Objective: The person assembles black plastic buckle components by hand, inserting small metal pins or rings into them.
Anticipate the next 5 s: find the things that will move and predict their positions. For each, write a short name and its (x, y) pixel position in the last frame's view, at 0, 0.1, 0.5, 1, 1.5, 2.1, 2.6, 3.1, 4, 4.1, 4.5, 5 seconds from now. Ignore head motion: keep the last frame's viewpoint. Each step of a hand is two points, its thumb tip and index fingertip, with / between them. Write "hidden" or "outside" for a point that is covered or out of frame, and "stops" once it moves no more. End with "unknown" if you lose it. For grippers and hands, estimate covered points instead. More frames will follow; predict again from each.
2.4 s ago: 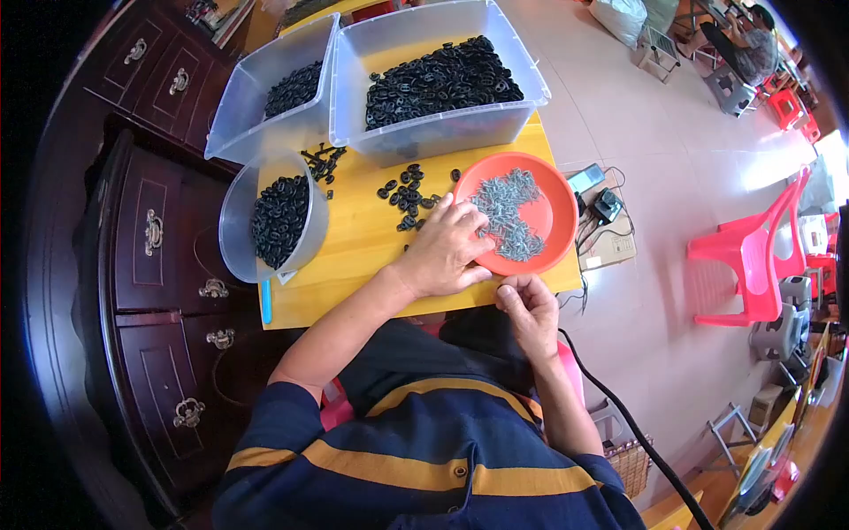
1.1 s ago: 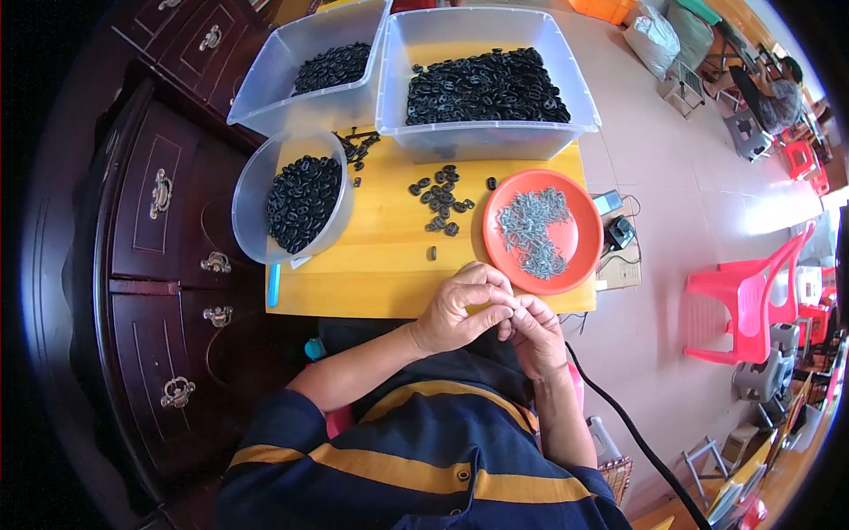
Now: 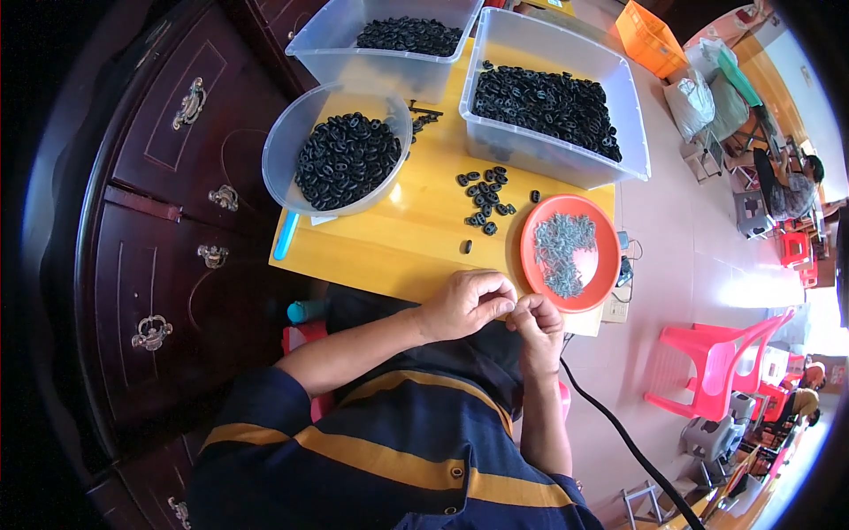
black oval buckle shell: (467, 246) (467, 246) (467, 246) (467, 246) (467, 246) (467, 246) (467, 246) (467, 246) (467, 246) (467, 246) (467, 243) (472, 267)
left hand: (511, 303)/(505, 301) (512, 303)/(506, 302) (509, 297)/(502, 300) (496, 298)/(492, 299) (487, 288)/(485, 289) (486, 291)/(484, 291) (486, 293)/(484, 295) (487, 294)/(485, 297) (463, 250)/(476, 236) (461, 252)/(475, 243) (465, 247)/(469, 244) (468, 274)/(481, 259)
right hand: (516, 309)/(517, 310) (516, 308)/(518, 309) (530, 299)/(533, 302) (551, 286)/(553, 280) (502, 301)/(506, 291) (499, 301)/(501, 294) (497, 301)/(502, 298) (498, 299)/(505, 297) (496, 292)/(500, 282) stops

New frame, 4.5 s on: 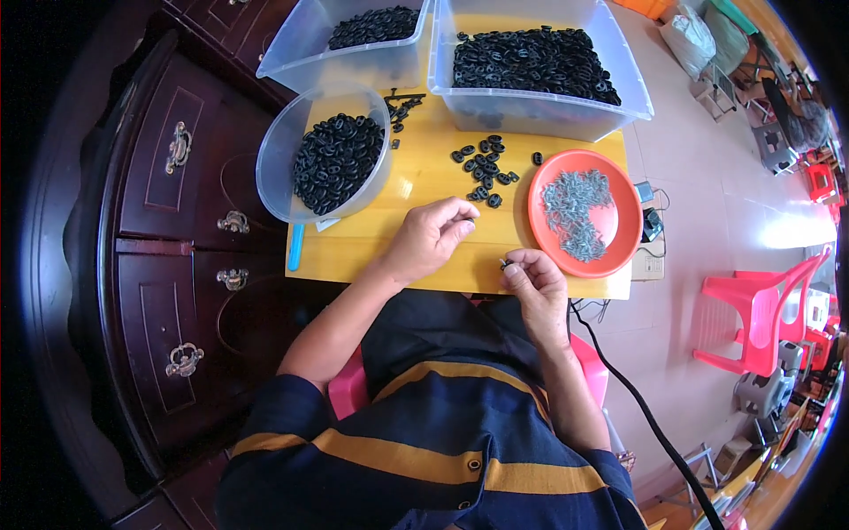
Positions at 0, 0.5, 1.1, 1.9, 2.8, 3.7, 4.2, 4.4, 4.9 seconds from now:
black oval buckle shell: (471, 220) (479, 244) (488, 261) (493, 266) (496, 264) (494, 266) stops
left hand: (470, 225)/(474, 221) (477, 253)/(488, 235) (485, 272)/(497, 253) (487, 274)/(503, 256) (497, 273)/(501, 248) (496, 275)/(502, 252) stops
right hand: (509, 267)/(509, 258) (510, 265)/(511, 256) (507, 267)/(508, 257) (506, 267)/(505, 261) (513, 258)/(503, 260) (510, 259)/(501, 264) (506, 258)/(496, 265) (507, 259)/(496, 264) (502, 264)/(495, 273)

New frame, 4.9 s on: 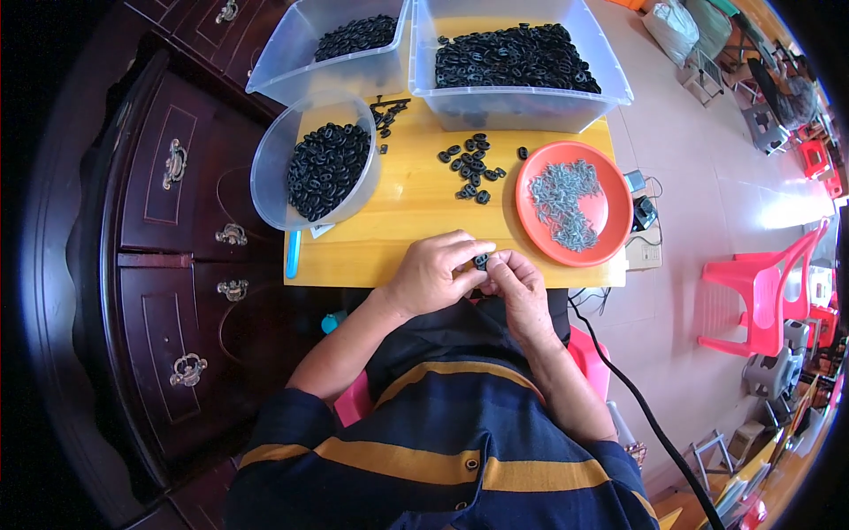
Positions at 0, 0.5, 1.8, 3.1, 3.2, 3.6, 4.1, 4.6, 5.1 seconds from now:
black oval buckle shell: (480, 262) (481, 262) (484, 263) (483, 266) (482, 266) (485, 265) (486, 266) (485, 259) (459, 245)
small black buckle insert: hidden hidden hidden hidden hidden (489, 266) (489, 261) (490, 255) (498, 251)
left hand: (484, 273)/(489, 247) (477, 269)/(491, 252) (492, 277)/(500, 247) (475, 258)/(477, 251) (481, 257)/(481, 254) (483, 257)/(481, 261) (483, 256)/(481, 262) (480, 251)/(479, 254) (452, 249)/(455, 231)
right hand: (494, 258)/(488, 268) (495, 261)/(488, 269) (498, 256)/(488, 266) (493, 260)/(488, 271) (493, 259)/(488, 269) (496, 258)/(492, 265) (496, 256)/(493, 265) (494, 256)/(489, 253) (504, 252)/(502, 246)

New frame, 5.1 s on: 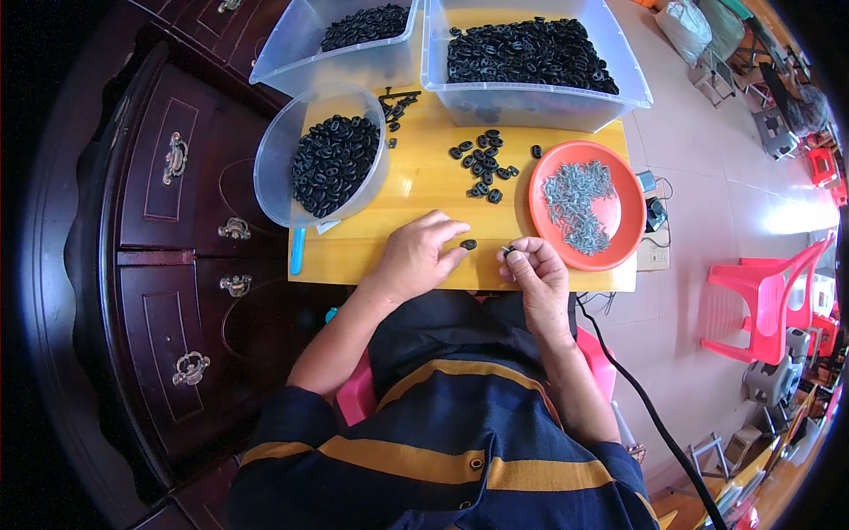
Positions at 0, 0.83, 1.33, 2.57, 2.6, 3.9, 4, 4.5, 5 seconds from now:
black oval buckle shell: (468, 245) (486, 264) (529, 291) (492, 359) (487, 358) (510, 371) (510, 371) (512, 373) (523, 359)
small black buckle insert: (508, 252) (523, 271) (540, 269) (531, 335) (533, 340) (518, 368) (517, 368) (516, 371) hidden
small metal spring pin: (504, 249) (519, 270) (541, 266) (528, 332) (529, 337) hidden hidden hidden hidden
left hand: (461, 249)/(464, 231) (486, 270)/(489, 256) (529, 299)/(536, 282) (491, 364)/(504, 351) (486, 363)/(497, 350) (508, 379)/(512, 361) (511, 379)/(513, 362) (514, 379)/(520, 365) (526, 367)/(530, 351)
right hand: (514, 253)/(512, 247) (531, 275)/(529, 266) (546, 273)/(542, 265) (540, 328)/(532, 327) (542, 335)/(534, 335) (526, 364)/(522, 361) (526, 363)/(522, 361) (521, 364)/(516, 364) (534, 348)/(523, 349)

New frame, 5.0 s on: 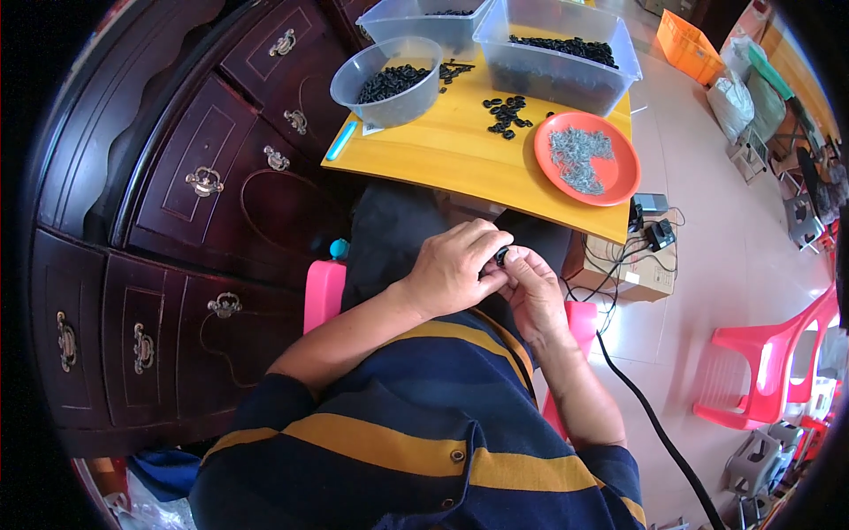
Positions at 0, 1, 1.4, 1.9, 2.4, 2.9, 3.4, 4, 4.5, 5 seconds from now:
left hand: (502, 269)/(509, 237) (502, 268)/(513, 242) (502, 269)/(515, 243) (503, 270)/(516, 244) (506, 266)/(512, 245) (501, 267)/(506, 247) (507, 266)/(517, 247) (456, 168)/(459, 164) (482, 137)/(487, 126) (496, 139)/(492, 136)
right hand: (515, 254)/(504, 254) (520, 254)/(510, 253) (522, 255)/(512, 256) (520, 254)/(509, 258) (520, 253)/(506, 255) (514, 257)/(503, 259) (524, 258)/(514, 258) (492, 225)/(483, 232) (507, 174)/(502, 177) (508, 183)/(509, 183)

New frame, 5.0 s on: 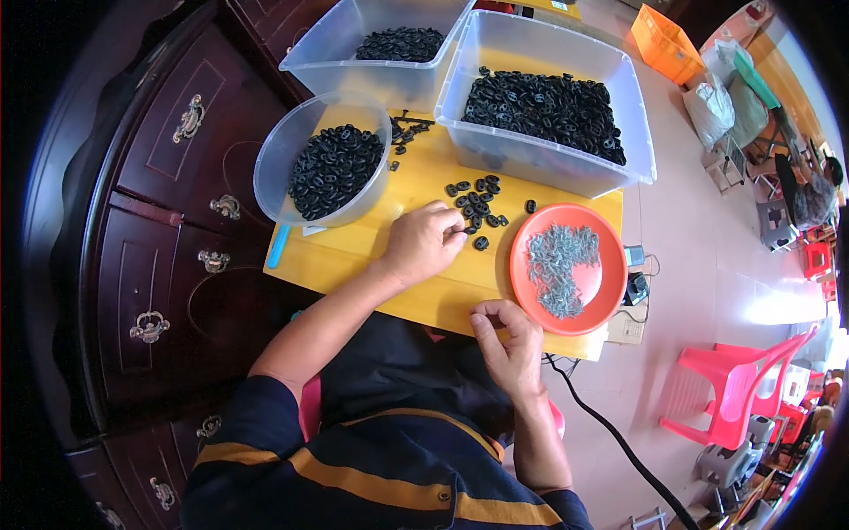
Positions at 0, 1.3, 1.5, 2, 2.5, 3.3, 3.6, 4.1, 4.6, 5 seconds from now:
small metal spring pin: hidden hidden hidden hidden hidden (551, 272) (546, 272) (535, 290) (535, 293) hidden
left hand: (464, 237)/(458, 231) (526, 283)/(526, 277) (535, 279)/(532, 279) (534, 277)/(534, 270) (541, 284)/(543, 282) (547, 266)/(548, 265) (540, 265)/(540, 267) (528, 289)/(528, 290) (529, 291)/(523, 293) (496, 276)/(487, 281)
right hand: (479, 318)/(480, 315) (460, 328)/(464, 325) (456, 332)/(456, 327) (453, 334)/(455, 326) (458, 329)/(460, 321) (466, 322)/(467, 316) (495, 309)/(493, 295) (538, 296)/(528, 293) (537, 299)/(534, 299) (558, 290)/(561, 290)

